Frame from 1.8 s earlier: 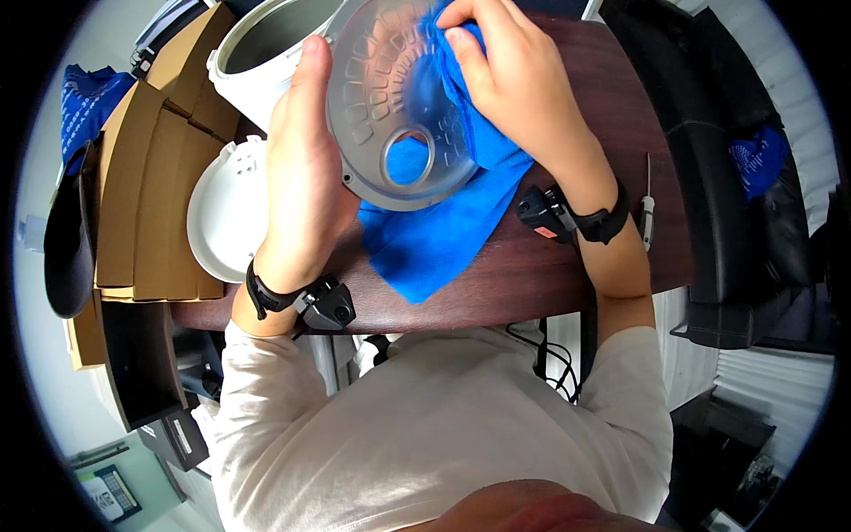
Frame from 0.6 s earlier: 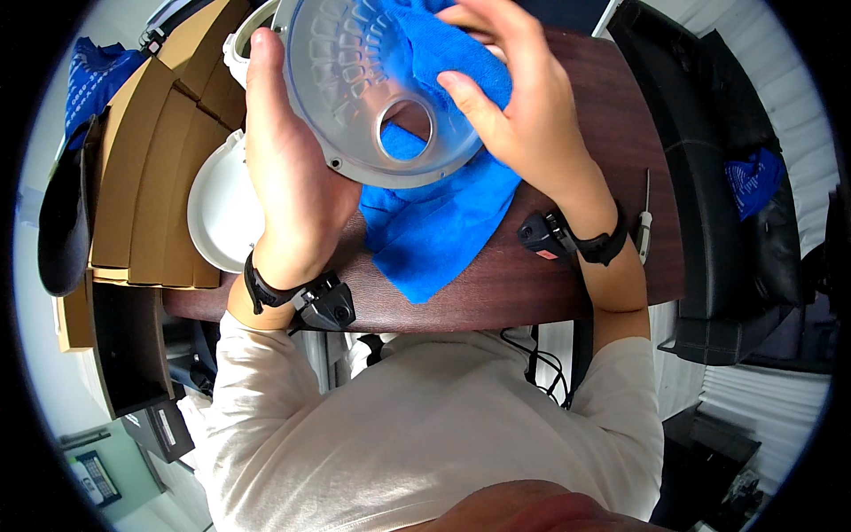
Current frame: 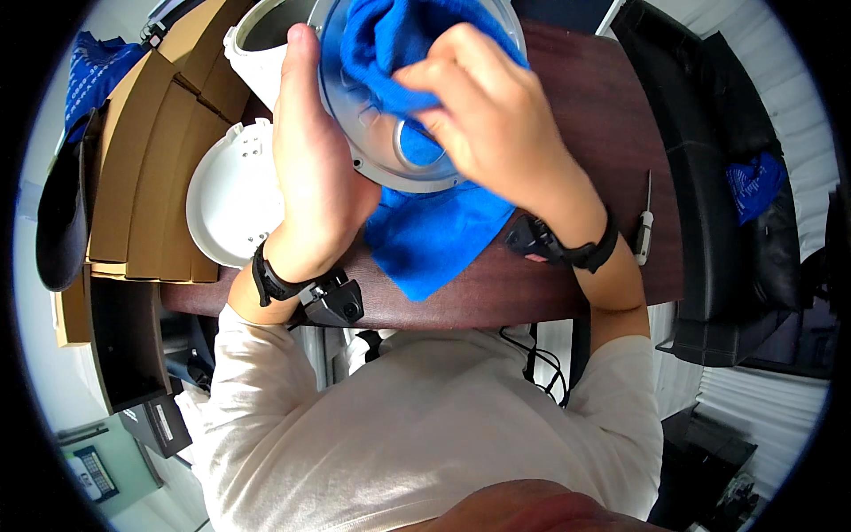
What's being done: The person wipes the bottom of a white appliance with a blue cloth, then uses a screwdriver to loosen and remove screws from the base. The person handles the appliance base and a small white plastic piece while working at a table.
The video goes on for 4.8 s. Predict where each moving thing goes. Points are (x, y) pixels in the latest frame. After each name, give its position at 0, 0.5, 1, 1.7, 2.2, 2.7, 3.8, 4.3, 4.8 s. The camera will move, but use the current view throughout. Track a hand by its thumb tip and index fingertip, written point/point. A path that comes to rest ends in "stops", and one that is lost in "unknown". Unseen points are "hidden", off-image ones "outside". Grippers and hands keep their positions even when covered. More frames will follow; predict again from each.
round silver metal lid plate with a hole: (415, 80) (451, 76) (420, 88) (374, 68) (361, 50) (431, 104) (282, 46) (260, 45) (446, 90)
blue microfiber cloth: (406, 47) (385, 76) (505, 70) (510, 59) (443, 78) (500, 77) (514, 107) (428, 187) (447, 202)
left hand: (288, 40)/(350, 23) (314, 41)/(384, 49) (290, 35)/(380, 21) (228, 44)/(302, 12) (226, 38)/(301, 2) (383, 40)/(437, 59) (180, 48)/(191, 26) (160, 45)/(173, 27) (382, 61)/(395, 54)
right hand: (418, 108)/(413, 86) (399, 152)/(397, 146) (491, 46)/(481, 17) (487, 50)/(495, 29) (439, 86)/(447, 59) (480, 43)/outside (517, 31)/(520, 1) (456, 226)/(444, 188) (587, 161)/(549, 164)

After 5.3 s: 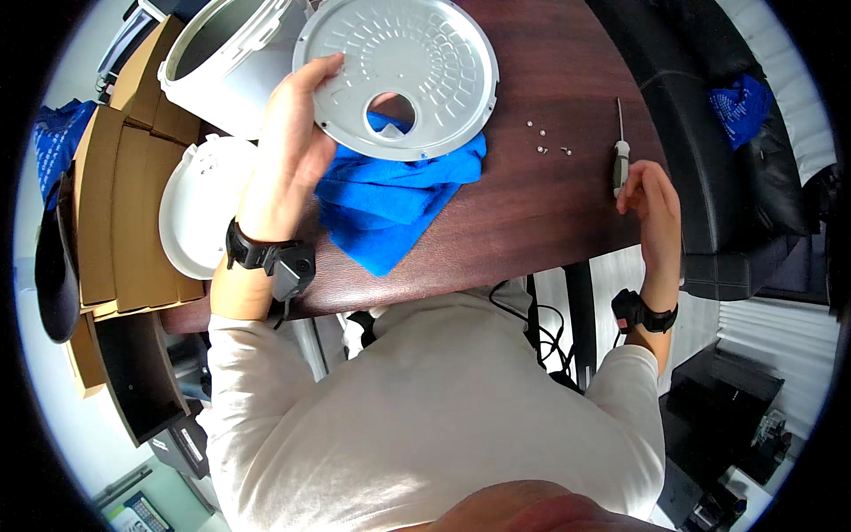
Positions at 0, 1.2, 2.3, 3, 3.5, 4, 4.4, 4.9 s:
round silver metal lid plate with a hole: (396, 76) (379, 73) (227, 19) (240, 26) (233, 30) (237, 25) (249, 33) (227, 12)
white rice cooker body: (237, 69) (237, 69) (237, 69) (237, 69) (248, 72) (254, 73) (278, 64) (278, 64)
left hand: (340, 54)/(357, 51) (307, 133)/(311, 103) (181, 47)/(178, 40) (173, 60)/(177, 48) (170, 69)/(171, 51) (173, 67)/(169, 54) (179, 57)/(181, 42) (196, 11)/(204, 2)
right hand: (645, 168)/(626, 172) (547, 54)/(488, 52) outside/(295, 0) outside outside/(322, 3) outside/(327, 27) outside (232, 61)/(219, 43)

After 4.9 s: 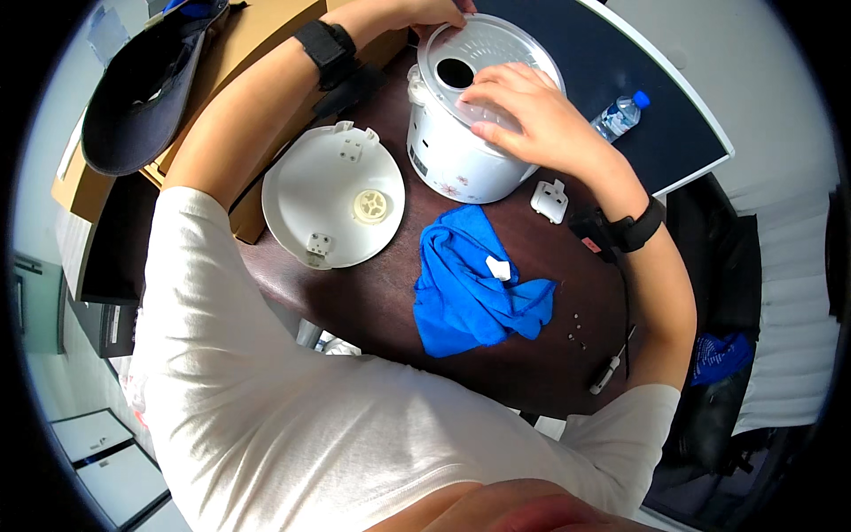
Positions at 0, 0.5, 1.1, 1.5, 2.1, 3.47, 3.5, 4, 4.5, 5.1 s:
round silver metal lid plate with a hole: (489, 69) (487, 56) (544, 77) (598, 30) (529, 82) (502, 81) (502, 82) (495, 89) (508, 59) (536, 31)
white rice cooker body: (472, 140) (472, 140) (475, 124) (486, 123) (467, 134) (517, 132) stops
left hand: (459, 24)/(466, 19) (465, 2)/(471, 2) (432, 61)/(435, 58) (436, 68)/(440, 65) (444, 74)/(441, 57) (445, 62)/(435, 91) (442, 63)/(432, 93) (434, 70)/(416, 96) (431, 32)/(417, 56) outside/(423, 3)
right hand: (477, 134)/(476, 102) (453, 115)/(468, 79) (473, 9)/(528, 44) outside (556, 125)/(563, 90) (562, 93)/(558, 97) (560, 94)/(558, 97) (554, 99)/(562, 103) (577, 71)/(571, 71) (627, 49)/(628, 71)

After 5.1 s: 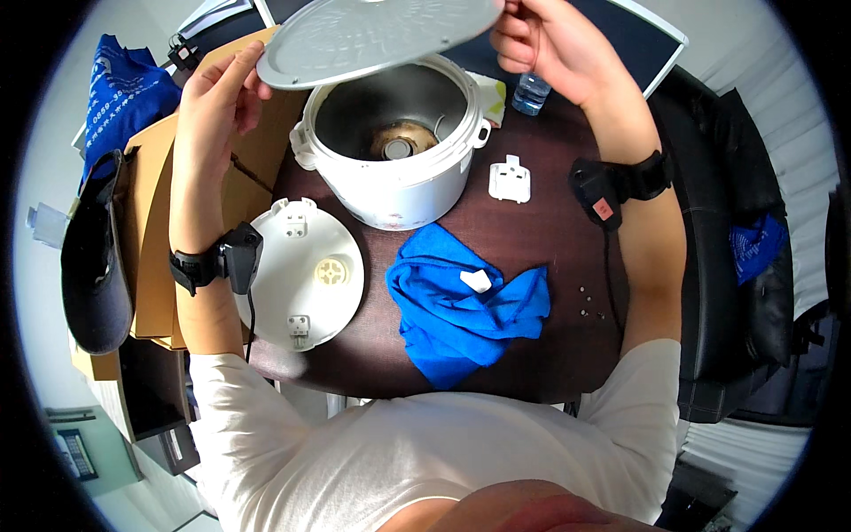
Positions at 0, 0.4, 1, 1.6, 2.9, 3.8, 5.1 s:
round silver metal lid plate with a hole: (379, 29) (383, 89) (389, 107) (457, 51) (403, 121) stops
white rice cooker body: (392, 146) (392, 146) (392, 146) (392, 146) (391, 190) (413, 180) (424, 174)
left hand: (253, 40)/(263, 69) (276, 72)/(296, 58) (325, 55)/(339, 46) (290, 117)/(298, 96) (368, 195)/(369, 154) (364, 193)/(361, 173) (403, 223)/(411, 163)
right hand: outside/(508, 12) (441, 193)/(445, 210) (485, 116)/(494, 147) (558, 82)/(550, 107) (476, 152)/(474, 187) (470, 152)/(476, 194) (492, 106)/(488, 136)

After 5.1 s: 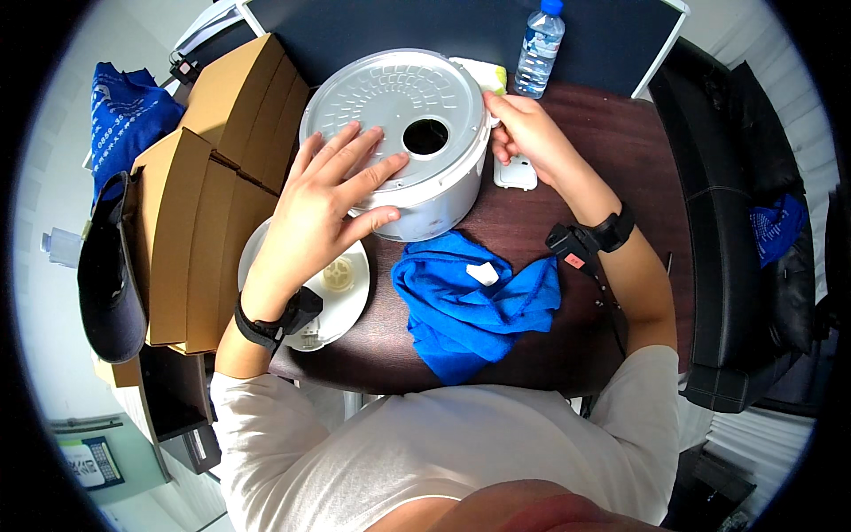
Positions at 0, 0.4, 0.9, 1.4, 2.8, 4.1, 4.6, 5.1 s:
round silver metal lid plate with a hole: (394, 120) (394, 122) (394, 123) (393, 121) (405, 222) (417, 275) (414, 278) (416, 272)
white rice cooker body: (410, 170) (410, 171) (409, 173) (407, 171) (401, 174) (406, 200) stops
left hand: (397, 221)/(400, 159) (391, 217)/(397, 163) (390, 220)/(398, 168) (314, 133)/(310, 117) (342, 174)/(330, 125) (331, 258)/(308, 209) (325, 263)/(305, 219) (335, 252)/(315, 211)
right hand: (485, 92)/(484, 124) (487, 95)/(481, 127) (482, 80)/(490, 128) (468, 78)/(472, 123) (484, 242)/(496, 255) (489, 262)/(503, 261) (488, 265)/(505, 262) (494, 262)/(509, 251)

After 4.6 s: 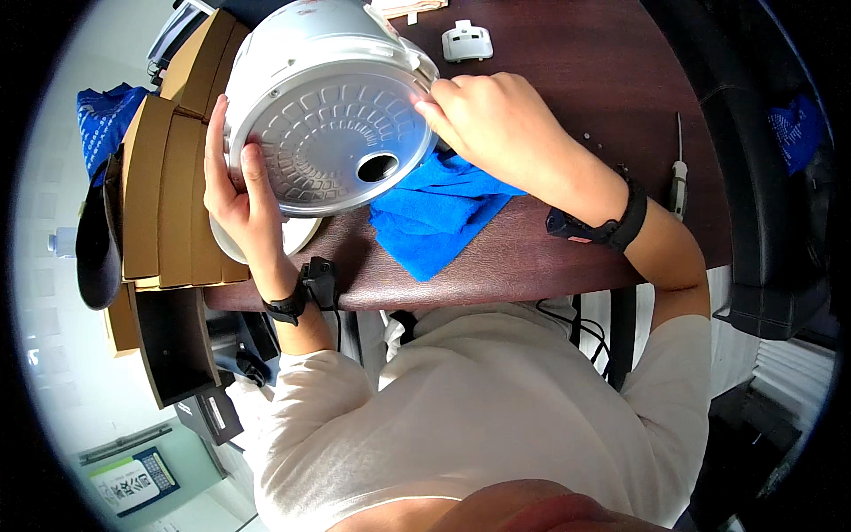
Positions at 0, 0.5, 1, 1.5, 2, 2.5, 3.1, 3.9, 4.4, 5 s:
round silver metal lid plate with a hole: (334, 138) (336, 131) (371, 106) (391, 95) (391, 93) (392, 94) (393, 99) (387, 100) (389, 96) (377, 99)
white rice cooker body: (330, 85) (330, 83) (358, 61) (374, 48) (374, 46) (376, 47) (379, 50) (372, 52) (371, 51) (351, 54)
left hand: (242, 140)/(222, 107) (250, 129)/(229, 97) (299, 88)/(280, 52) (344, 66)/(328, 25) (355, 57)/(344, 14) (344, 65)/(330, 21) (328, 72)/(316, 29) (362, 59)/(313, 12) (368, 50)/(367, 3) (362, 53)/(358, 7)
right hand: (420, 111)/(448, 112) (428, 108)/(451, 100) (495, 75)/(508, 73) (500, 76)/(513, 78) (449, 39)/(478, 48) (445, 39)/(473, 38) (443, 36)/(469, 26) (435, 43)/(461, 32) (447, 43)/(467, 31) (418, 38)/(422, 22)

